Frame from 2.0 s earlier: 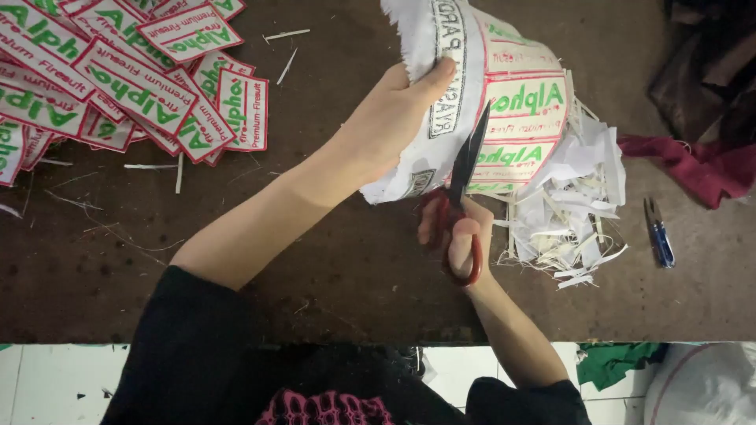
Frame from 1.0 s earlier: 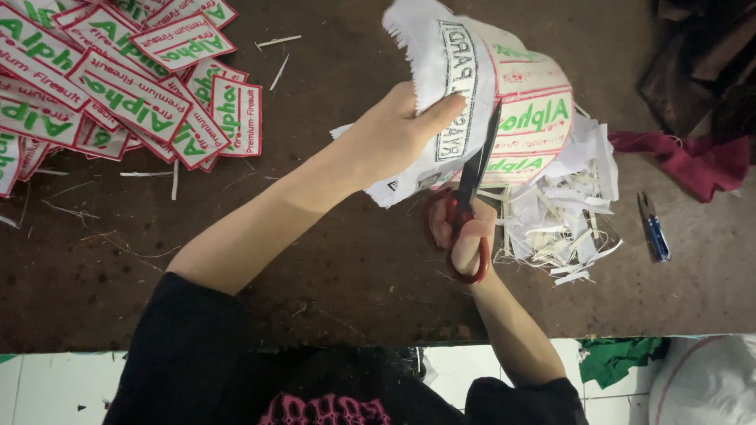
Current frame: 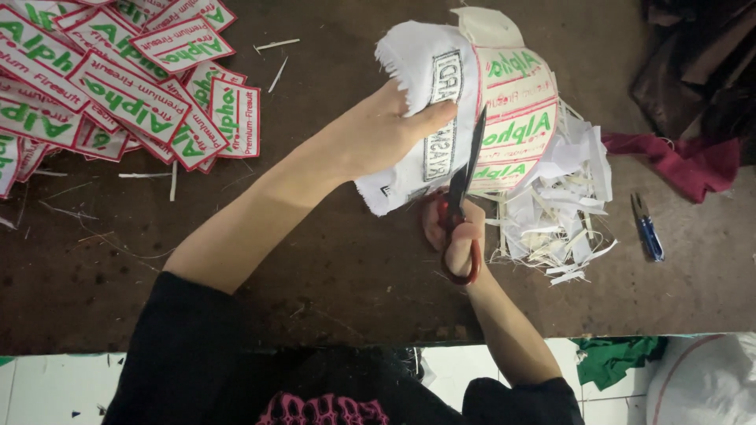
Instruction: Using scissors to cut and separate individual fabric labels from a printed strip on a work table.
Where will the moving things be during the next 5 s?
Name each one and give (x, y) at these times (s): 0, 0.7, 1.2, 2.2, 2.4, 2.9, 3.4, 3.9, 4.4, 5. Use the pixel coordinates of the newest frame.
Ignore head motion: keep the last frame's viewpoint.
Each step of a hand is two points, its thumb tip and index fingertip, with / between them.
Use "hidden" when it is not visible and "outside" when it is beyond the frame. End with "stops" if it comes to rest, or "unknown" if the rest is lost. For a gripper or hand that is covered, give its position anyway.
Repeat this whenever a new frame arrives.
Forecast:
strip of red and green Alpha labels: (515, 116) (524, 115) (526, 118) (531, 125) (529, 127) (533, 135) (540, 136) (543, 142) (540, 147) (543, 160)
white fabric strip with black labels: (432, 118) (435, 123) (439, 129) (446, 139) (445, 143) (447, 152) (445, 151) (446, 163) (441, 181) (436, 192)
left hand: (454, 105)/(411, 116) (451, 104)/(441, 116) (456, 114)/(453, 112) (464, 117)/(466, 124) (462, 119)/(468, 121) (463, 134)/(482, 119) (467, 123)/(464, 140) (465, 132)/(463, 145) (465, 143)/(467, 150) (477, 155)/(481, 154)
right hand: (472, 230)/(439, 244) (469, 226)/(440, 245) (484, 233)/(435, 227) (494, 236)/(437, 235) (490, 236)/(438, 237) (492, 242)/(441, 240) (487, 234)/(440, 236) (490, 245)/(440, 233) (493, 229)/(444, 215) (490, 229)/(441, 230)

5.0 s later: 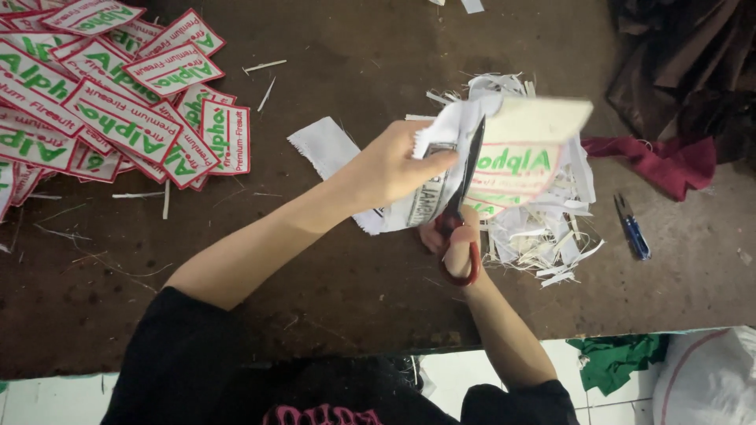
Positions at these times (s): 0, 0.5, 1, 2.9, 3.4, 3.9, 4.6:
red-handled scissors: (455, 210) (456, 206) (455, 203) (462, 170) (456, 166) (451, 169) (486, 180)
strip of red and green Alpha labels: (516, 163) (512, 174) (508, 180) (427, 128) (427, 128) (427, 128) (453, 140)
white fabric strip with black labels: (419, 198) (406, 221) (398, 226) hidden hidden outside outside
left hand: (456, 161)/(460, 160) (447, 168)/(446, 176) (452, 174)/(456, 173) unknown
right hand: (475, 232)/(430, 236) (486, 225)/(439, 226) (496, 224)/(429, 233) (498, 172)/(434, 195) (489, 164)/(432, 190) (477, 163)/(424, 191) (477, 183)/(446, 216)

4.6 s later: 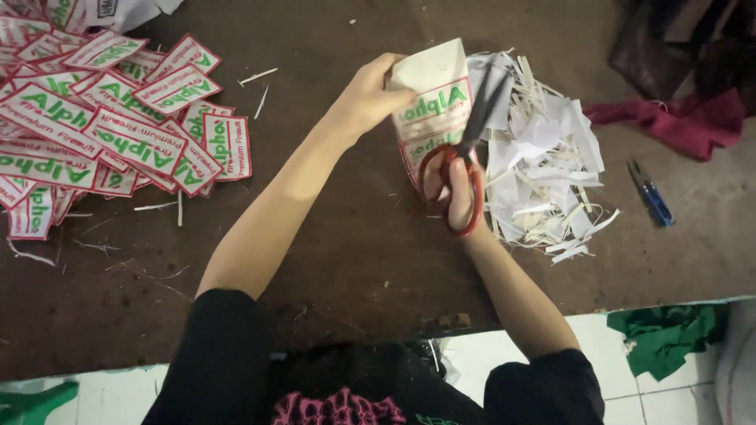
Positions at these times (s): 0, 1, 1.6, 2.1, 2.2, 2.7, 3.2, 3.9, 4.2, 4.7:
red-handled scissors: (464, 150) (491, 152) (540, 138) (516, 127) (486, 136) (484, 142) (553, 124) (505, 139) (445, 157) (431, 165)
strip of red and green Alpha labels: (431, 116) (448, 159) (432, 161) (388, 115) (382, 112) (389, 113) (381, 108) (383, 113) (416, 96) (444, 95)
cream backing paper scrap: hidden hidden hidden hidden hidden (461, 132) (528, 113) (403, 206) stops
left hand: (413, 99)/(415, 72) (444, 153)/(436, 136) (368, 132)/(369, 125) (450, 140)/(423, 144) (459, 145)/(438, 153) (448, 143)/(440, 166) (440, 156)/(441, 157) (350, 109)/(341, 114) (384, 97)/(428, 97) (405, 107)/(423, 110)
right hand: (454, 154)/(431, 191) (454, 155)/(446, 147) (503, 145)/(496, 116) (460, 126)/(471, 112) (428, 127)/(441, 115) (437, 135)/(440, 145) (518, 119)/(510, 152) (491, 143)/(465, 170) (428, 171)/(430, 186) (413, 177)/(424, 177)

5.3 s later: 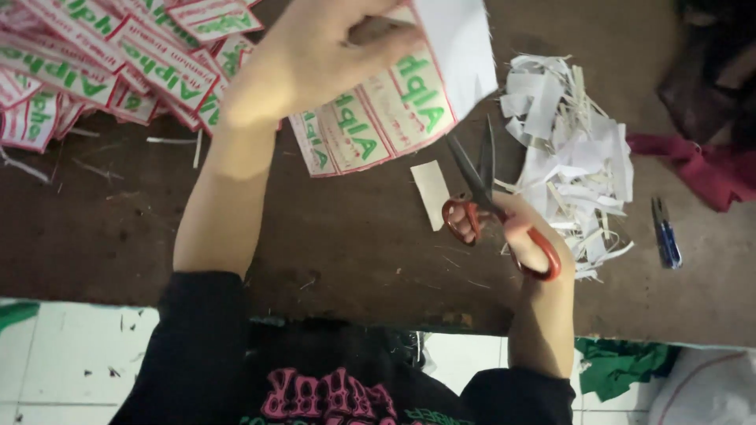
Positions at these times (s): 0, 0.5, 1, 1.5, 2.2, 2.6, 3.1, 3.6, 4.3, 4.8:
red-handled scissors: (488, 207) (468, 204) (466, 202) (469, 194) (461, 192) (458, 176) (464, 184) (477, 182) stops
strip of red and green Alpha labels: (378, 120) (376, 132) (376, 130) (388, 141) (382, 135) (379, 121) (382, 128) (391, 118) (397, 138) (398, 151)
left hand: (412, 36)/(429, 21) (432, 61)/(382, 69) (430, 56)/(375, 62) (448, 73)/(401, 84) (446, 60)/(389, 66) (430, 37)/(375, 40) (441, 81)/(419, 77) (439, 65)/(407, 58) (452, 86)/(430, 87) (452, 101)/(418, 98)
right hand: (530, 219)/(473, 233) (502, 229)/(455, 232) (495, 223)/(463, 241) (490, 218)/(461, 236) (476, 213)/(460, 231) (479, 198)/(451, 214) (461, 193)/(444, 211) (508, 206)/(443, 197) (499, 214)/(477, 220) (496, 208)/(477, 221)

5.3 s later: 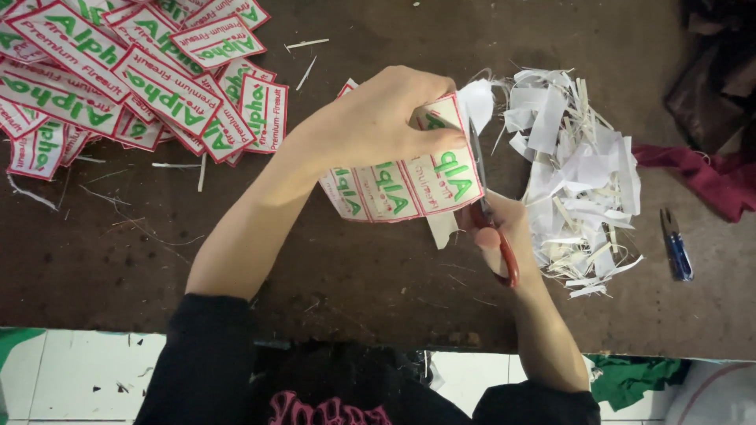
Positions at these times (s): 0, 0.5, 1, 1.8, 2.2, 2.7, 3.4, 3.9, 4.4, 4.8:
red-handled scissors: (483, 207) (486, 211) (493, 215) (491, 215) (488, 216) (492, 216) (501, 213) (497, 213) (497, 219) (499, 219)
strip of red and green Alpha labels: (402, 187) (404, 195) (413, 199) (414, 204) (410, 209) (410, 202) (417, 205) (424, 195) (422, 198) (423, 201)
left hand: (462, 136)/(414, 124) (464, 139)/(409, 125) (471, 138)/(424, 142) (469, 150)/(438, 155) (462, 150)/(461, 166) (472, 139)/(422, 137) (467, 140)/(465, 155) (475, 132)/(432, 136) (475, 133)/(433, 137) (477, 143)/(431, 139)
right hand: (490, 238)/(483, 236) (494, 238)/(482, 234) (504, 240)/(486, 238) (501, 240)/(475, 236) (502, 239)/(472, 239) (506, 238)/(476, 231) (511, 234)/(481, 242) (500, 241)/(468, 222) (509, 242)/(484, 236) (502, 243)/(493, 237)

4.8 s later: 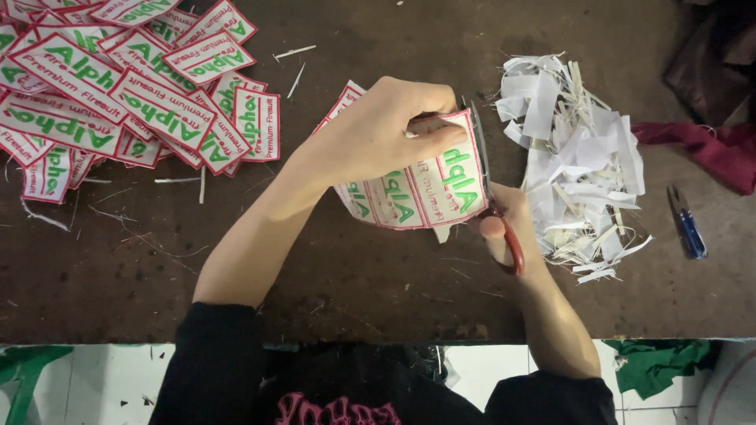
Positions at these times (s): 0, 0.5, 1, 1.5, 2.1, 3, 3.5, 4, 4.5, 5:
red-handled scissors: (491, 207) (491, 210) (487, 210) (483, 204) (487, 211) (491, 208) (491, 210) (530, 176) (654, 99) (562, 146)
strip of red and green Alpha labels: (411, 194) (415, 198) (410, 196) (404, 189) (405, 207) (412, 195) (410, 197) (424, 196) (486, 145) (396, 106)
left hand: (460, 132)/(412, 131) (461, 134)/(416, 135) (457, 130)/(409, 132) (451, 129)/(406, 130) (452, 154)/(455, 158) (455, 129)/(410, 132) (460, 137)/(417, 142) (465, 134)/(467, 131) (476, 158)/(478, 153) (418, 56)/(408, 89)
right hand: (493, 229)/(489, 225) (498, 232)/(490, 223) (502, 224)/(465, 230) (472, 225)/(470, 164) (470, 237)/(469, 177) (480, 225)/(469, 190) (485, 225)/(476, 206) (505, 179)/(492, 141) (592, 101)/(605, 60) (594, 183)/(516, 121)

